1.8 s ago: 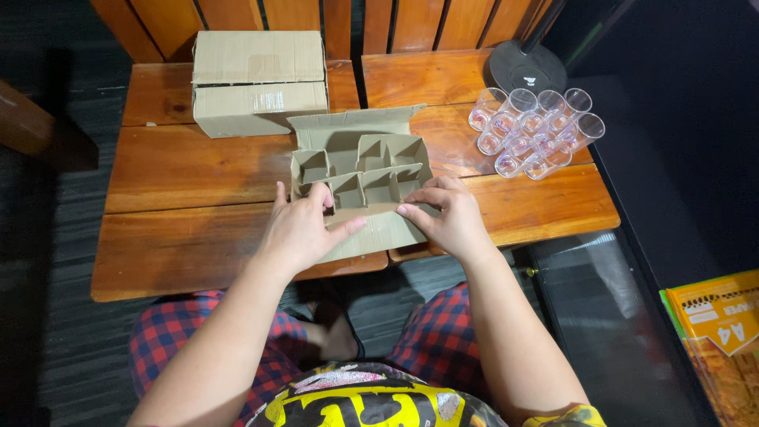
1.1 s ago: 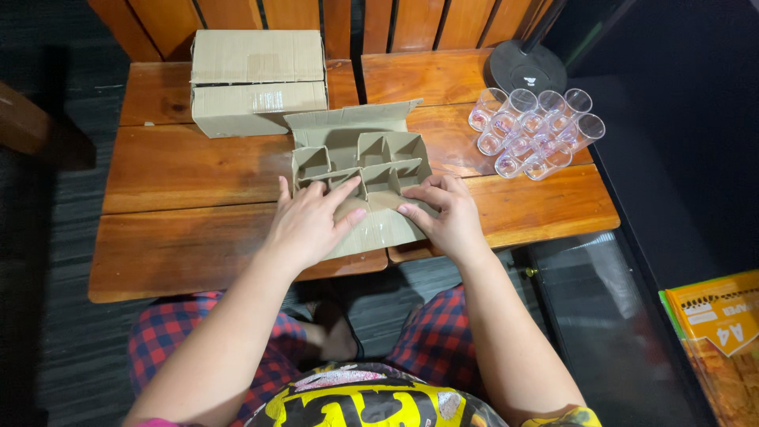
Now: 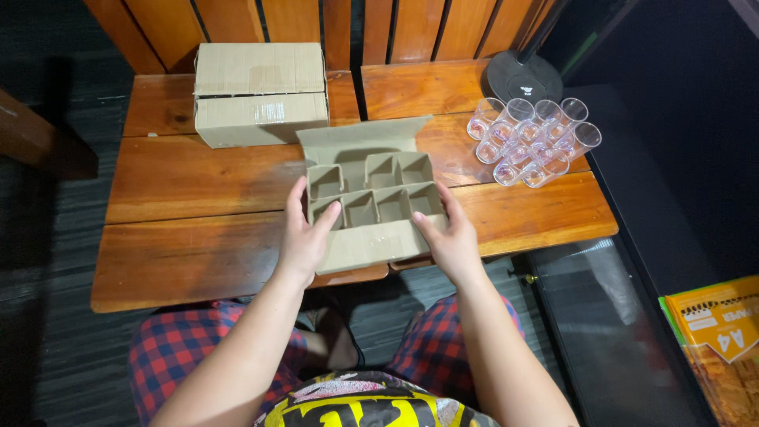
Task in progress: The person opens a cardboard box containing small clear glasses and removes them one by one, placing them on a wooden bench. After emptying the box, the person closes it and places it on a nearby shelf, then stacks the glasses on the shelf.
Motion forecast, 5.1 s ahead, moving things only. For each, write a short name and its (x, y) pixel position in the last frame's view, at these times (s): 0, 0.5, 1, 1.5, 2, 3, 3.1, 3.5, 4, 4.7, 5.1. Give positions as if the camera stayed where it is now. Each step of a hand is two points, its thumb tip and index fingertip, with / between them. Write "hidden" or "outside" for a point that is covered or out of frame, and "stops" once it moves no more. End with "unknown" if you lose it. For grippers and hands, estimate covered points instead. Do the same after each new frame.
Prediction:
cardboard box with dividers: (371, 199) (378, 204) (376, 206) (373, 212) (371, 215) (376, 216) (371, 215) (371, 212) (375, 212) (391, 240) (457, 286)
left hand: (338, 201)/(302, 179) (318, 157)/(303, 129) (335, 172)/(312, 152) (321, 210)/(313, 152) (322, 200)/(305, 156) (341, 277)/(328, 219) (338, 267)/(325, 221) (333, 262)/(326, 226) (332, 264)/(325, 229) (346, 292)/(342, 258) (407, 347)/(406, 313)
right hand: (413, 214)/(437, 180) (413, 238)/(442, 196) (425, 232)/(448, 202) (426, 232)/(454, 204) (408, 238)/(428, 206) (383, 305)/(419, 228) (371, 317)/(407, 236) (378, 282)/(403, 249) (387, 280)/(410, 267) (405, 317)/(416, 297) (474, 369)/(486, 347)

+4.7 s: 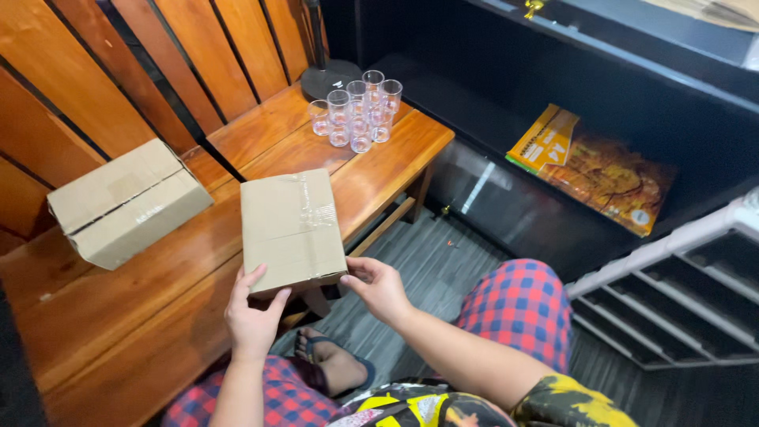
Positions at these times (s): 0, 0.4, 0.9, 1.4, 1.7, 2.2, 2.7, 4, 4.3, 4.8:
cardboard box with dividers: (292, 231) (353, 225) (452, 175) (501, 142) (498, 116) (451, 57) (413, 40) (404, 49) stops
left hand: (285, 293)/(262, 268) (348, 290)/(327, 266) (444, 236)/(426, 204) (486, 194)/(476, 166) (480, 160)/(473, 132) (418, 85)/(422, 64) (385, 45)/(387, 37) (376, 56)/(374, 52) (379, 58)/(377, 54) (374, 54)/(372, 46)
right hand: (341, 279)/(340, 260) (405, 273)/(404, 256) (492, 228)/(496, 210) (532, 199)/(537, 183) (525, 174)/(529, 159) (467, 121)/(475, 104) (426, 92)/(436, 75) (407, 95)/(410, 83) (407, 94)/(411, 81) (415, 95)/(420, 85)

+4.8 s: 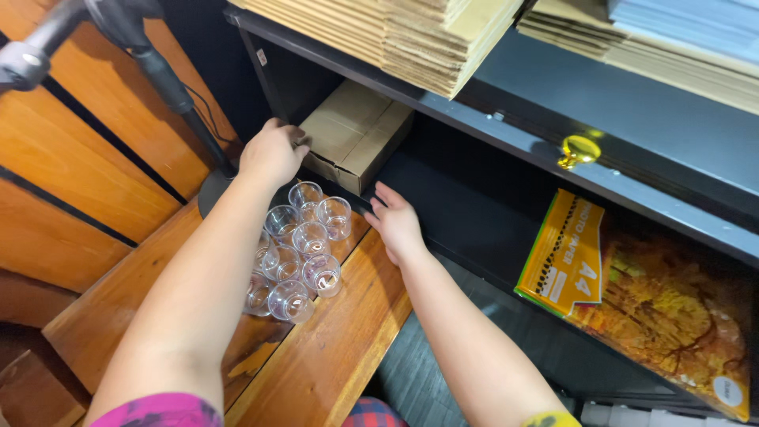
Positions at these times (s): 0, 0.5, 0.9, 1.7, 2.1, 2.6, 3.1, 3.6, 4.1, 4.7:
small clear glass: (291, 301) (291, 301) (291, 301) (295, 305) (297, 305) (308, 327) (478, 176) (574, 16) outside (560, 1)
left hand: (305, 151)/(302, 137) (296, 279)/(296, 267) (255, 338)/(251, 327) (299, 339)/(282, 320) (304, 343)/(280, 317) (313, 356)/(288, 325) (495, 244)/(449, 196) (561, 74)/(541, 35) (568, 71)/(548, 42) (569, 76)/(550, 32)
right hand: (376, 207)/(381, 184) (385, 284)/(382, 268) (345, 332)/(344, 312) (298, 345)/(309, 307) (299, 347)/(310, 311) (312, 359)/(315, 329) (480, 227)/(515, 173) (550, 63)/(585, 26) (549, 37)/(588, 1) (548, 36)/(580, 5)

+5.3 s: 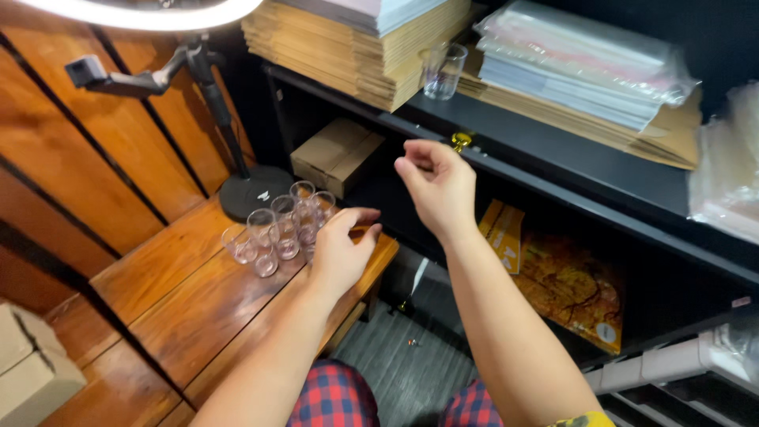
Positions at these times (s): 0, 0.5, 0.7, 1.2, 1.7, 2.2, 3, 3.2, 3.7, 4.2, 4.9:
small clear glass: (315, 243) (315, 243) (315, 243) (311, 247) (316, 253) (325, 259) (428, 165) (478, 113) (498, 79) (494, 76) (500, 79)
left hand: (379, 227)/(381, 215) (304, 274)/(301, 266) (308, 269)/(300, 257) (309, 272)/(298, 254) (314, 272)/(304, 265) (327, 275)/(311, 261) (434, 187)/(410, 169) (475, 136)/(456, 118) (489, 98)/(479, 84) (486, 98)/(477, 85) (487, 106)/(480, 88)
right hand: (402, 160)/(411, 143) (337, 261)/(342, 247) (328, 273)/(336, 252) (316, 275)/(329, 240) (317, 272)/(327, 248) (324, 277)/(335, 254) (425, 194)/(447, 168) (466, 140)/(493, 115) (492, 104)/(517, 85) (489, 100)/(511, 82) (496, 100)/(518, 83)

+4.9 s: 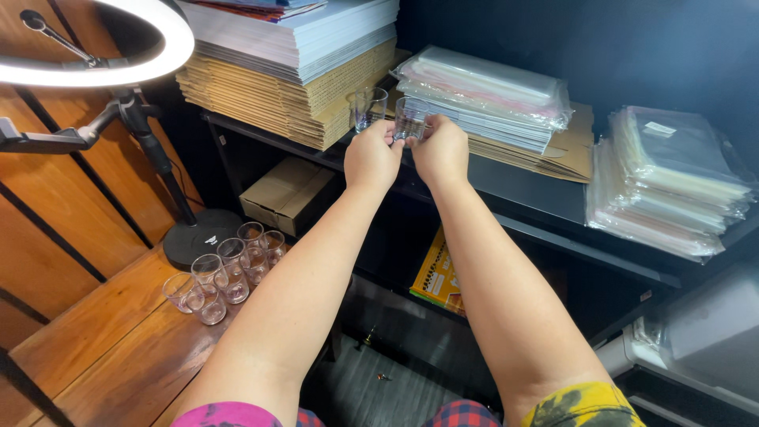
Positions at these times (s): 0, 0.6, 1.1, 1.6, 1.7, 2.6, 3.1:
small clear glass: (208, 305) (208, 305) (208, 305) (208, 305) (208, 305) (222, 331) (274, 262)
left hand: (401, 145)/(394, 130) (368, 202)/(362, 184) (272, 328)/(272, 321) (203, 326)/(183, 312) (204, 326)/(185, 313) (224, 349)/(205, 334) (274, 283)/(251, 265)
right hand: (411, 139)/(429, 123) (409, 159)/(421, 141) (297, 296)/(297, 281) (229, 338)/(236, 310) (221, 340)/(231, 311) (220, 351)/(231, 322) (267, 287)/(285, 257)

